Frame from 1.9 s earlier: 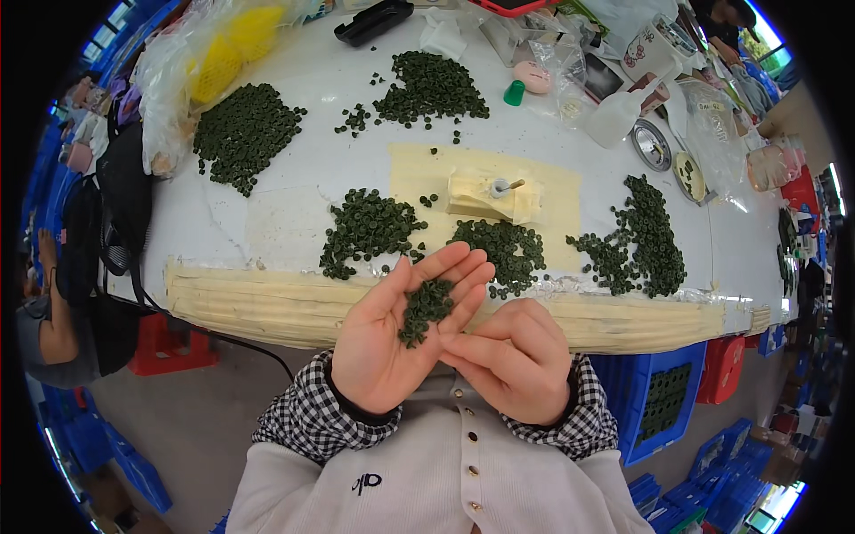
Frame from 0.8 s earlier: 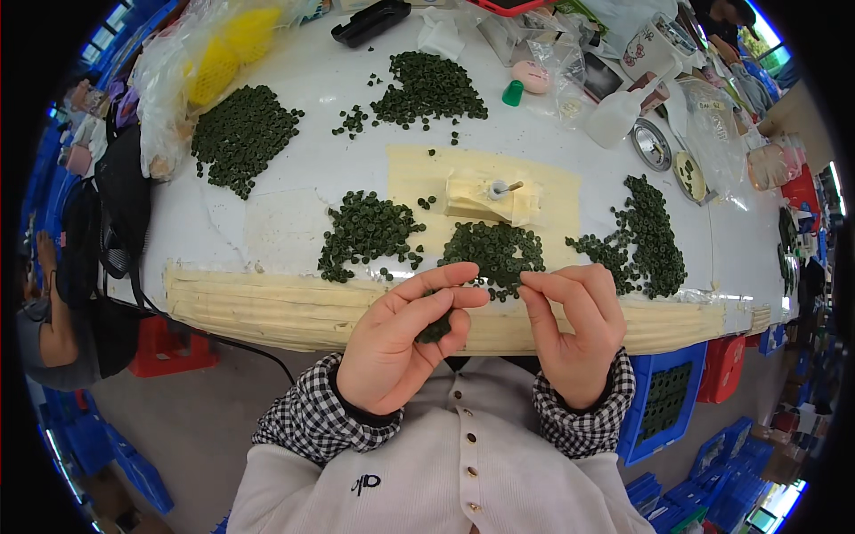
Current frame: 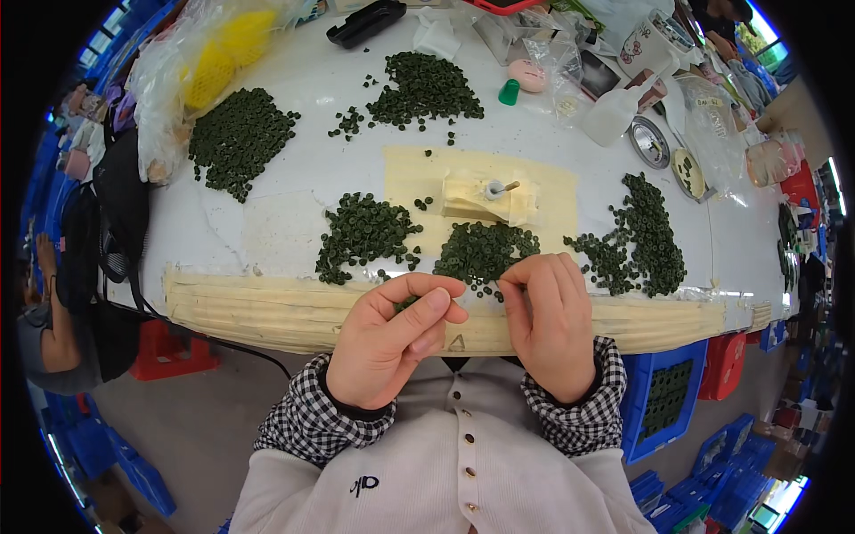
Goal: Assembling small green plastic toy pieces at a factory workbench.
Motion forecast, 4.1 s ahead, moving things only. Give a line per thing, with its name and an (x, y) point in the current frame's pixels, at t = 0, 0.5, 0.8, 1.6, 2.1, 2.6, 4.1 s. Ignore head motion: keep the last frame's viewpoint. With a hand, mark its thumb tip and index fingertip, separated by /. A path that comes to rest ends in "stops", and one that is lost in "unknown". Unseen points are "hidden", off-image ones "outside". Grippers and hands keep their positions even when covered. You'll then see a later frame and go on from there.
handful of small green plastic pieces: (406, 304) (409, 313) (419, 311) (424, 311) (424, 315) (424, 319) (415, 332)
small green plastic disc: hidden (496, 301) (494, 312) (478, 307) (468, 302) hidden (474, 322)
left hand: (434, 295)/(461, 282) (442, 303)/(469, 282) (444, 306)/(465, 294) (454, 303)/(470, 303) (446, 293)/(463, 303) (467, 315)/(479, 317) (459, 326)/(465, 319)
right hand: (507, 287)/(514, 279) (509, 308)/(509, 291) (503, 318)/(505, 300) (487, 315)/(490, 301) (486, 315)/(481, 301) (488, 316)/(491, 304) (485, 327)/(490, 318)

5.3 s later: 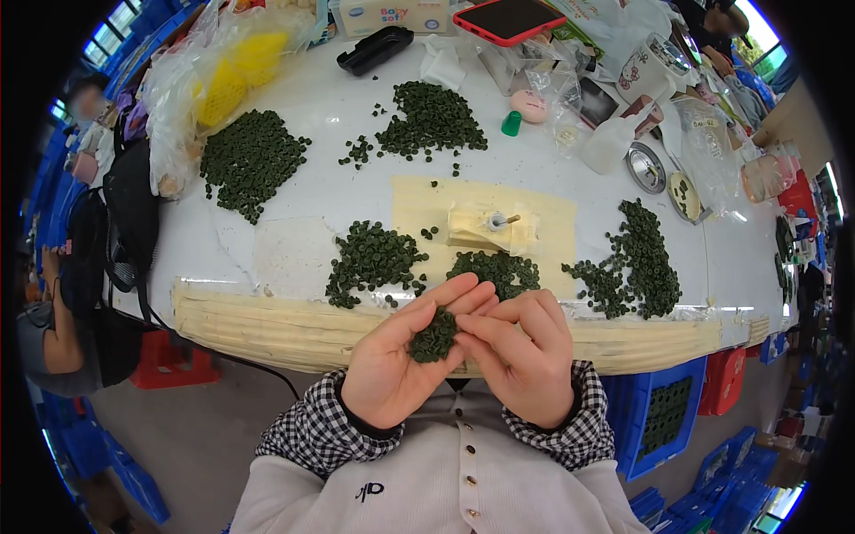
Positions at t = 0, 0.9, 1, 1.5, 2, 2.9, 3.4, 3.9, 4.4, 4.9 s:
handful of small green plastic pieces: (433, 338) (432, 345) (420, 337) (403, 330) (422, 341) (419, 343) (420, 343) (415, 341) (365, 317) (416, 353)
small green plastic cap: hidden (477, 348) (459, 338) (448, 325) (473, 339) (472, 333) (474, 333) (469, 330) hidden hidden
small green plastic disc: hidden hidden (499, 321) (490, 327) (480, 335) (475, 333) (476, 333) (471, 329) hidden hidden
left hand: (426, 299)/(470, 278) (458, 346)/(478, 337) (442, 340)/(460, 329) (434, 335)/(443, 317) (463, 353)/(468, 333) (458, 339)/(471, 324) (461, 339)/(474, 325) (456, 337)/(467, 323) (356, 275)/(378, 253) (424, 302)/(465, 302)
right hand: (472, 334)/(475, 321) (487, 358)/(493, 345) (506, 329)/(513, 323) (500, 324)/(508, 313) (485, 337)/(489, 333) (484, 334)/(489, 320) (485, 330)/(495, 316) (479, 331)/(489, 319) (487, 332)/(493, 319) (516, 315)/(527, 307)

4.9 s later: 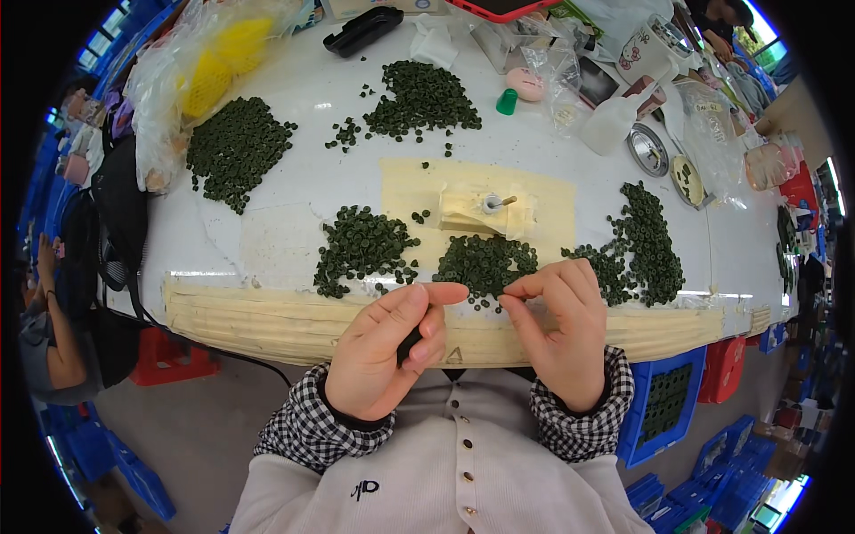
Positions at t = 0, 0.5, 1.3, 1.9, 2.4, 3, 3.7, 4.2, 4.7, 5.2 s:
handful of small green plastic pieces: (407, 344) (402, 319) (415, 325) (406, 334) (399, 330) (420, 335) (424, 342) (417, 344) (408, 340) (361, 307)
small green plastic cap: hidden (447, 308) (463, 317) (470, 327) (461, 318) (474, 351) (479, 363) (473, 349) (467, 337) hidden
left hand: (415, 290)/(459, 289) (431, 316)/(452, 290) (451, 322)/(468, 304) (463, 342)/(464, 321) (455, 331)/(456, 313) (466, 368)/(470, 337) (467, 360)/(473, 354) (465, 353)/(472, 350) (458, 342)/(461, 332) (353, 272)/(372, 271)
right hand: (514, 302)/(525, 294) (497, 304)/(504, 294) (484, 322)/(496, 315) (480, 322)/(488, 316) (490, 336)/(478, 319) (485, 356)/(487, 343) (481, 367)/(492, 345) (485, 362)/(496, 346) (480, 342)/(481, 328) (499, 322)/(498, 306)

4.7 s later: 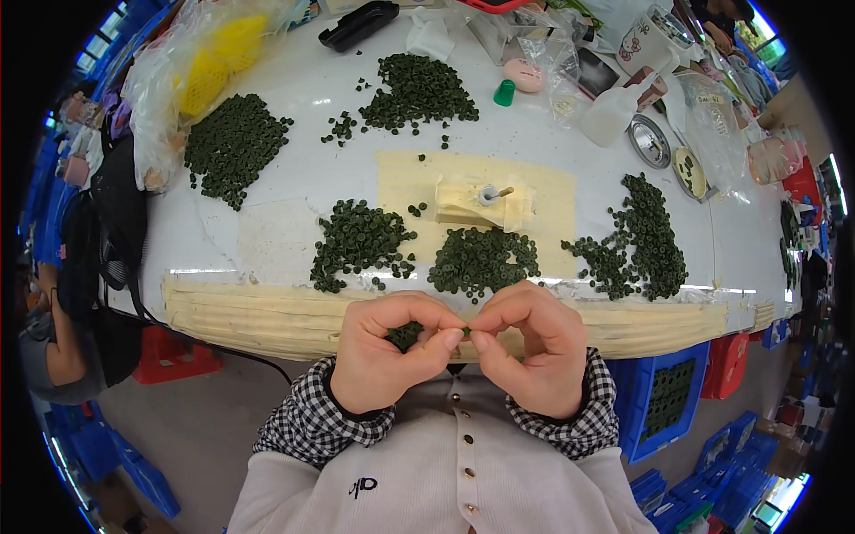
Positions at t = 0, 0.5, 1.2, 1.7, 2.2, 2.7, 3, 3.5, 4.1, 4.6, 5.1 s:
handful of small green plastic pieces: (405, 335) (357, 302) (429, 321) (443, 345) (403, 314) (403, 311) (405, 313) (405, 314) (408, 318) (416, 321) (417, 328)
small green plastic cap: hidden hidden hidden hidden (446, 305) (448, 300) (449, 302) (453, 305) (460, 311) (466, 317) (477, 324)
left hand: (455, 336)/(459, 326) (349, 267)/(368, 265) (418, 284)/(467, 260) (459, 306)/(490, 292) (428, 313)/(447, 303) (430, 307)/(450, 292) (435, 312)/(451, 289) (440, 314)/(453, 292) (446, 321)/(456, 297) (449, 327)/(458, 308) (460, 338)/(465, 320)
right hand: (478, 337)/(478, 322) (497, 316)/(496, 300) (479, 311)/(483, 290) (494, 310)/(494, 289) (520, 293)/(530, 285) (511, 286)/(517, 278) (514, 291)/(515, 273) (515, 289)/(519, 277) (502, 324)/(498, 308) (503, 326)/(504, 306) (490, 327)/(488, 313)

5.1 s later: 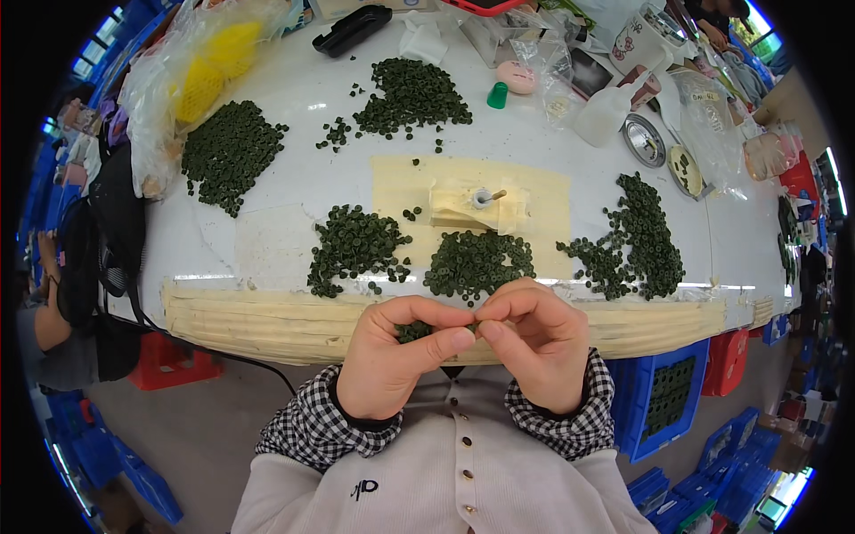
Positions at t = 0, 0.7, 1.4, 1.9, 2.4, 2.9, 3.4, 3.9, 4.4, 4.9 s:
handful of small green plastic pieces: (413, 331) (415, 339) (409, 336) (418, 345) (416, 346) (368, 318) (422, 328) (439, 352) (415, 338) (407, 341)
left hand: (456, 341)/(461, 322) (465, 343)/(474, 328) (458, 331)/(465, 310) (465, 342)/(473, 330) (461, 341)/(470, 331) (359, 275)/(381, 279) (413, 289)/(463, 266) (451, 313)/(485, 306) (426, 303)/(450, 294) (427, 300)/(450, 285)
right hand: (485, 329)/(483, 315) (484, 342)/(488, 327) (483, 336)/(490, 326) (489, 337)/(495, 328) (484, 343)/(488, 331) (518, 300)/(524, 289) (465, 334)/(468, 321) (485, 321)/(494, 306) (531, 294)/(541, 288) (515, 296)/(523, 288)

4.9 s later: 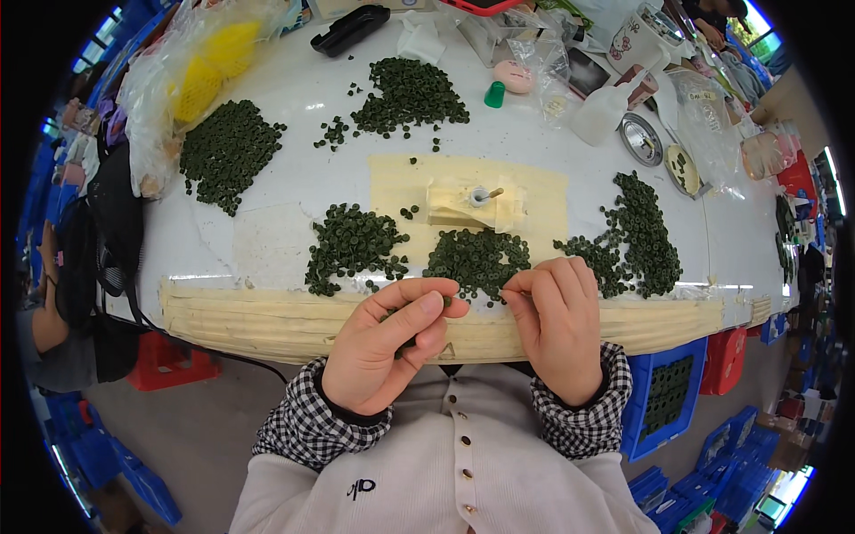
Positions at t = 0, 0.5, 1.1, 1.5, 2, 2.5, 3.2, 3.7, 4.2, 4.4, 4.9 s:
handful of small green plastic pieces: (405, 339) (414, 320) (416, 324) (413, 320) (417, 319) (417, 320) (423, 327) (435, 326) (421, 327) (416, 328) (406, 330)
small green plastic cap: (446, 299) (468, 317) (467, 318) (465, 308) (472, 308) (475, 307) (479, 342) (481, 335) (484, 329) (479, 326) (467, 320)
left hand: (425, 298)/(448, 283) (449, 318)/(463, 302) (454, 332)/(461, 307) (455, 323)/(461, 299) (458, 319)/(463, 300) (462, 319)/(464, 301) (463, 338)/(474, 323) (475, 330)/(488, 327) (471, 332)/(479, 325) (467, 330)/(473, 324) (451, 324)/(459, 322)
right hand: (513, 294)/(521, 286) (499, 311)/(501, 307) (513, 287)/(515, 273) (512, 286)/(515, 277) (496, 307)/(496, 292) (487, 315)/(490, 300) (481, 351)/(482, 338) (484, 345)/(495, 330) (497, 330)/(491, 315) (493, 329)/(486, 316) (479, 326)/(476, 311)

